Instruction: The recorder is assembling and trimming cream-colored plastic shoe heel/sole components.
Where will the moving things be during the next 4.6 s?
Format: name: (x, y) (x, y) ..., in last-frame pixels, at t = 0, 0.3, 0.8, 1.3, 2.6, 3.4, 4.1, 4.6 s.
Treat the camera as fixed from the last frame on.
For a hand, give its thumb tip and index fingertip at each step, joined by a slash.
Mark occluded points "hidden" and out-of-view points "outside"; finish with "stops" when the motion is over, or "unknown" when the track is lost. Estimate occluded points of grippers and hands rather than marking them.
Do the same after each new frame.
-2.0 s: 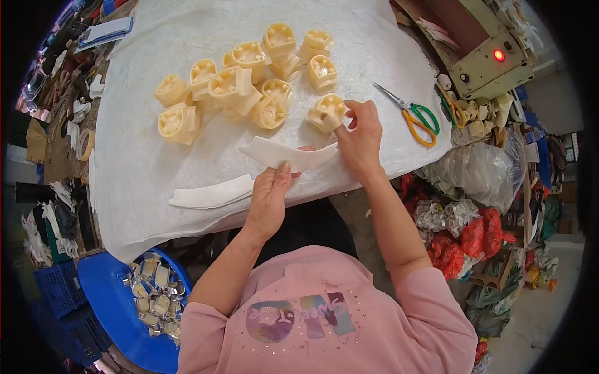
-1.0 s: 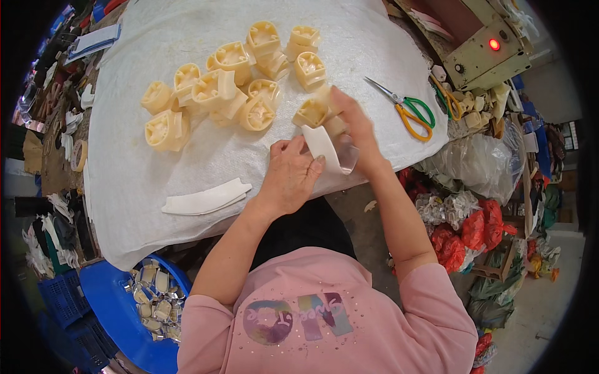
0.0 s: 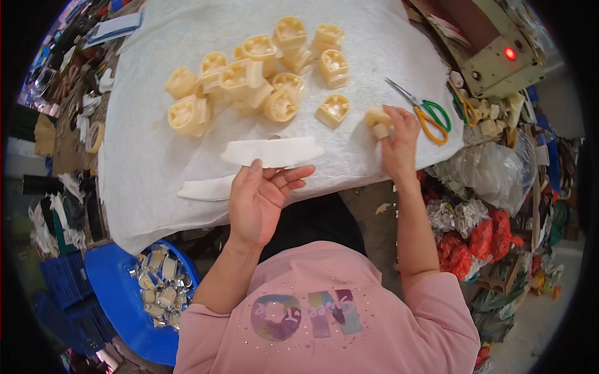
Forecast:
cream plastic shoe heel: (376, 118) (337, 159) (282, 208) (285, 205) (285, 191) (276, 192) (282, 196) (282, 208)
white and silver wrapping strip: (272, 151) (249, 180) (239, 194) (243, 198) (268, 196) (265, 201) (270, 203) (271, 214)
left hand: (249, 156)/(281, 142) (239, 180)/(253, 162) (243, 195)/(269, 171) (246, 199)/(272, 175) (260, 196)/(270, 179) (262, 203)/(257, 187) (263, 209)/(265, 197) (261, 205)/(293, 190)
right hand: (392, 133)/(389, 108) (342, 172)/(353, 136) (293, 202)/(287, 198) (297, 201)/(289, 193) (300, 208)/(284, 199) (296, 201)/(283, 192) (302, 208)/(286, 199) (297, 222)/(284, 210)

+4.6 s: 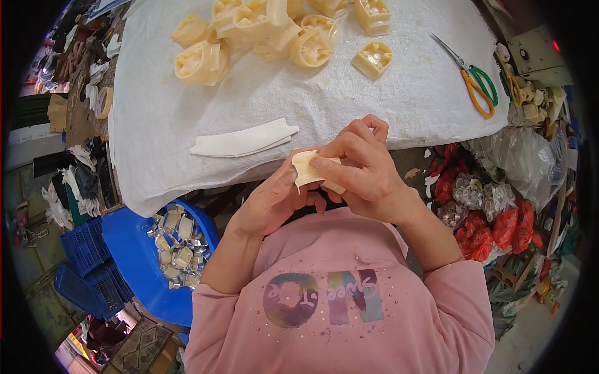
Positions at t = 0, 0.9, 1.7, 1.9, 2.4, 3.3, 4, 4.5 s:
cream plastic shoe heel: (309, 168) (314, 167) (319, 177) (312, 171) (291, 158) (316, 159) (323, 162) (328, 161)
white and silver wrapping strip: (296, 175) (301, 167) (303, 179) (306, 164) (312, 128) hidden hidden (310, 154)
left hand: (283, 165)/(323, 147) (304, 183)/(297, 171) (315, 181)/(303, 184) (320, 184)/(314, 178) (296, 169)/(290, 168) (313, 177)/(316, 174) (323, 178)/(315, 179) (323, 159)/(314, 151)
right hand: (326, 186)/(312, 171) (335, 175)/(317, 165) (339, 177)/(319, 167) (330, 177)/(317, 162) (349, 171)/(356, 142) (340, 166)/(326, 156) (326, 161)/(314, 120) (339, 154)/(332, 140)

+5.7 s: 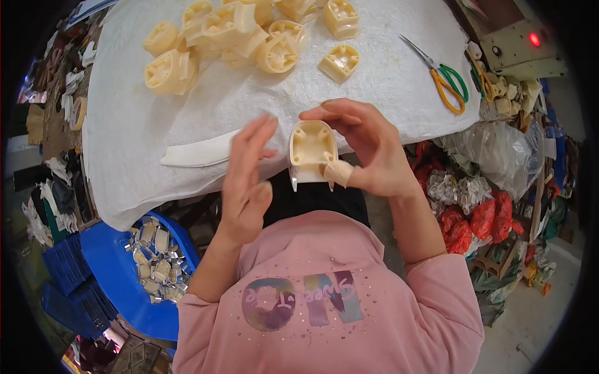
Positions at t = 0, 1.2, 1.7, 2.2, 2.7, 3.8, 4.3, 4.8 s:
cream plastic shoe heel: (313, 151) (303, 187) (286, 174) (285, 173) (278, 160) (298, 168) (294, 160) (295, 150)
white and silver wrapping strip: (292, 166) (285, 172) (280, 149) (269, 150) (258, 151) (299, 144) (290, 134) (307, 122)
left hand: (268, 184)/(262, 121) (252, 157)/(289, 119) (257, 154)/(261, 117) (254, 151)/(270, 140) (204, 152)/(266, 111) (301, 183)/(293, 133) (300, 167)/(283, 133) (300, 154)/(293, 118)
right hand: (328, 167)/(321, 102) (291, 143)/(280, 146) (294, 164)/(277, 132) (293, 172)/(275, 142) (312, 146)/(300, 111) (309, 130)/(312, 146) (308, 134)/(293, 136) (317, 131)/(294, 117)

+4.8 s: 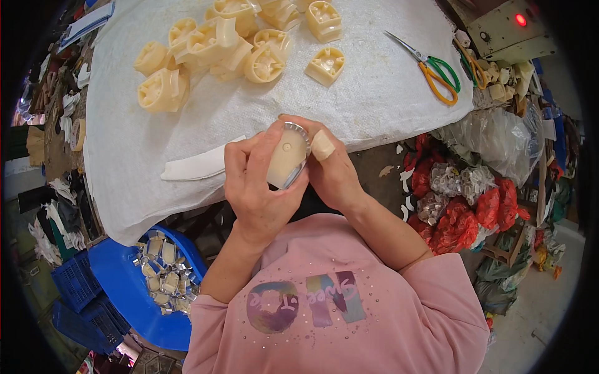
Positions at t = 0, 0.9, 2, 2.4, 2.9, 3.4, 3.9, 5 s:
cream plastic shoe heel: (287, 156) (300, 153) (295, 169) (293, 174) (287, 159) (294, 136) (292, 140) (289, 139)
white and silver wrapping strip: (297, 128) (287, 152) (312, 172) (313, 180) (307, 157) (297, 122) stops
green and orange handled scissors: (425, 65) (425, 65) (425, 65) (425, 65) (425, 65) (425, 63) (396, 133) (349, 170)
left hand: (293, 160)/(280, 126) (262, 167)/(292, 138) (278, 180)/(279, 182) (277, 184)/(280, 187) (276, 175)/(280, 175) (296, 164)/(310, 155) (281, 163)/(285, 147) (278, 159)/(282, 145)
right hand: (306, 136)/(284, 125) (313, 137)/(300, 113) (321, 159)/(294, 144) (317, 184)/(304, 167) (338, 138)/(315, 115) (444, 88)/(441, 71) (378, 166)/(385, 123) (337, 198)/(330, 179)

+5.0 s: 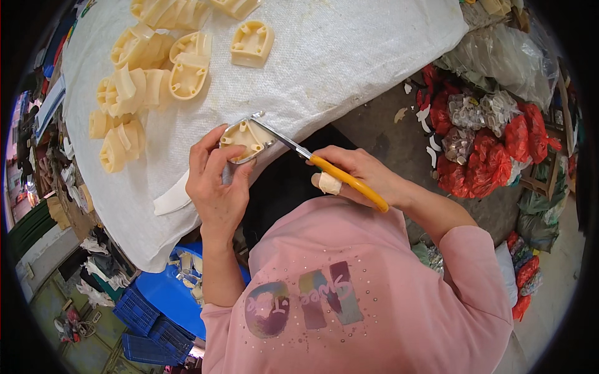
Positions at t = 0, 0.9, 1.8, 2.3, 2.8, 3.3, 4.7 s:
cream plastic shoe heel: (246, 139) (241, 141) (245, 140) (226, 147) (170, 265) hidden hidden
white and silver wrapping strip: (243, 121) (231, 127) (242, 123) (238, 160) (173, 257) hidden hidden
green and orange handled scissors: (313, 158) (244, 70) (307, 45) outside outside outside outside
left hand: (244, 164)/(239, 150) (242, 165)/(236, 151) (243, 166)/(236, 152) (238, 170)/(221, 156) (180, 268)/(160, 269) (183, 281)/(168, 284) (211, 207)/(188, 193)
right hand: (319, 186)/(308, 164) (326, 87)/(286, 32) (296, 55)/(270, 27) (341, 13)/outside outside (283, 68)/(257, 56) (205, 172)/(190, 169)

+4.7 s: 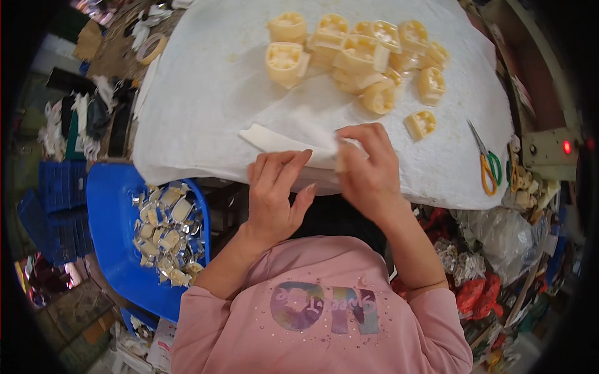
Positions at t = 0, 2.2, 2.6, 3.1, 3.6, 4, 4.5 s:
cream plastic shoe heel: (421, 124) (371, 189) (365, 180) (356, 173) (363, 170) (362, 190) (360, 191)
white and silver wrapping strip: (292, 147) (327, 163) (327, 163) (339, 169) (355, 168) (353, 189) (352, 202)
left hand: (309, 185)/(306, 157) (333, 165)/(359, 148) (331, 169)/(352, 151) (331, 174)/(335, 162) (350, 191)/(354, 160) (351, 182)/(367, 172) (366, 189)/(373, 180)
right hand: (343, 161)/(344, 149) (379, 187)/(393, 176) (370, 183)/(382, 170) (374, 197)/(365, 178) (376, 192)/(368, 175) (371, 205)/(365, 192) (376, 205)/(368, 196)

